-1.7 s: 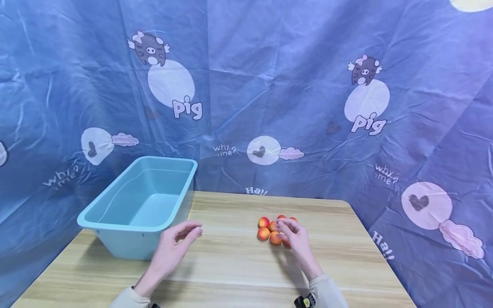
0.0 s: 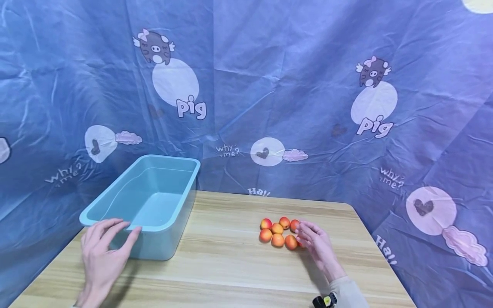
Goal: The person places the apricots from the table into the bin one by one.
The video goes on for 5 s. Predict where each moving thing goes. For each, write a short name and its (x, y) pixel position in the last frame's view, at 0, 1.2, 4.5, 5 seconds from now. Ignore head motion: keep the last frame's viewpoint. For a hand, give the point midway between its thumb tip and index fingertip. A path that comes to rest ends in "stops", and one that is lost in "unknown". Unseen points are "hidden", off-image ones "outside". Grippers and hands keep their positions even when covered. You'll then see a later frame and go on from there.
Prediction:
orange-red apricot: (301, 241) (301, 241) (303, 235) (302, 231)
right hand: (307, 227) (312, 236) (311, 240) unknown

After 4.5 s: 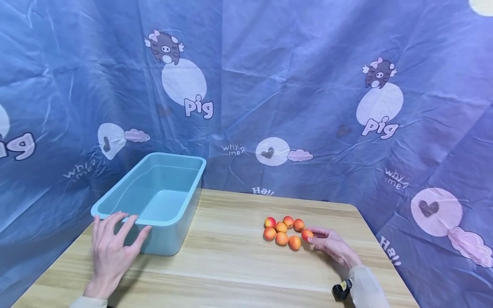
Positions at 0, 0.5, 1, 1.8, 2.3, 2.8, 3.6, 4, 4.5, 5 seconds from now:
orange-red apricot: (307, 234) (306, 230) (306, 226) (287, 219) (270, 218) (253, 212) (235, 204) (226, 202) (213, 196) (195, 189)

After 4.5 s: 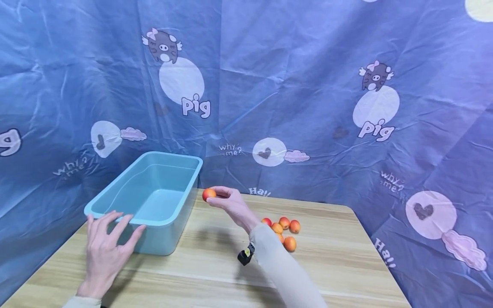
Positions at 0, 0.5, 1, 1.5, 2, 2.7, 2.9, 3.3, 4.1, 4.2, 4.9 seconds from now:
orange-red apricot: (209, 195) (191, 188) (176, 191) (173, 193) (183, 196) stops
right hand: (210, 198) (190, 190) (175, 194) (175, 193) (177, 193) (185, 201) (188, 203) (207, 211) (246, 214) (251, 214) (283, 216)

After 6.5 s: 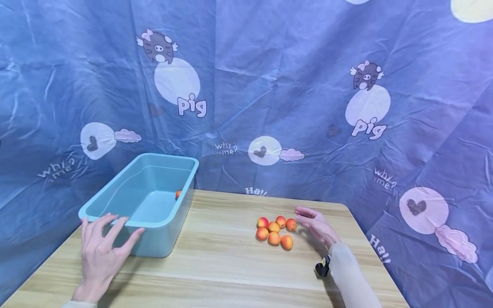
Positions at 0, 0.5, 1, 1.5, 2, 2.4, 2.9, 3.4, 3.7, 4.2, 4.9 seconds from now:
orange-red apricot: (291, 225) (291, 225) (291, 225) (291, 224) (292, 222) (294, 220) (294, 216) (290, 210) (285, 206) (271, 203) (247, 201)
right hand: (303, 217) (298, 223) (296, 225) (297, 226) (298, 224) (300, 223) (301, 220) (296, 215) (290, 211) (276, 207) (251, 203)

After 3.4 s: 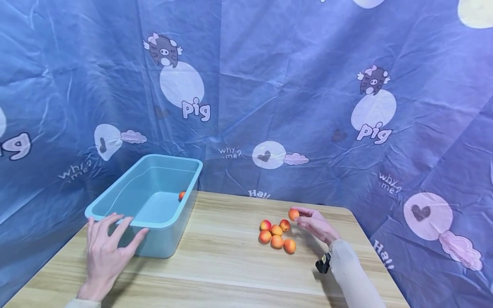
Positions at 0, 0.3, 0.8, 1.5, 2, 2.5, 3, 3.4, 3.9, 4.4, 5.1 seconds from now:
orange-red apricot: (293, 214) (288, 210) (273, 207) (250, 203) (237, 202) (230, 199) (220, 196) (206, 194) (192, 193) (180, 193) hidden
right hand: (299, 219) (294, 215) (279, 210) (254, 206) (241, 206) (234, 202) (223, 197) (209, 196) (194, 195) (182, 195) (180, 192)

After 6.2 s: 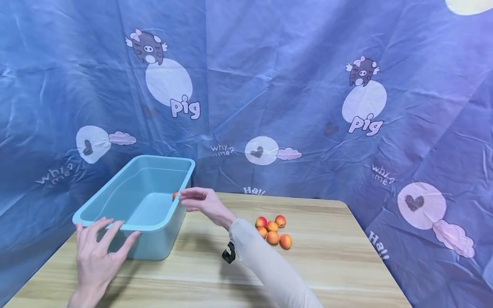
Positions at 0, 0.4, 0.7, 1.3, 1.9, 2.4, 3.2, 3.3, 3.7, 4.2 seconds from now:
right hand: (184, 200) (194, 206) (209, 207) (232, 207) (255, 203) (274, 208) (289, 226) (289, 230) (290, 241) (291, 244)

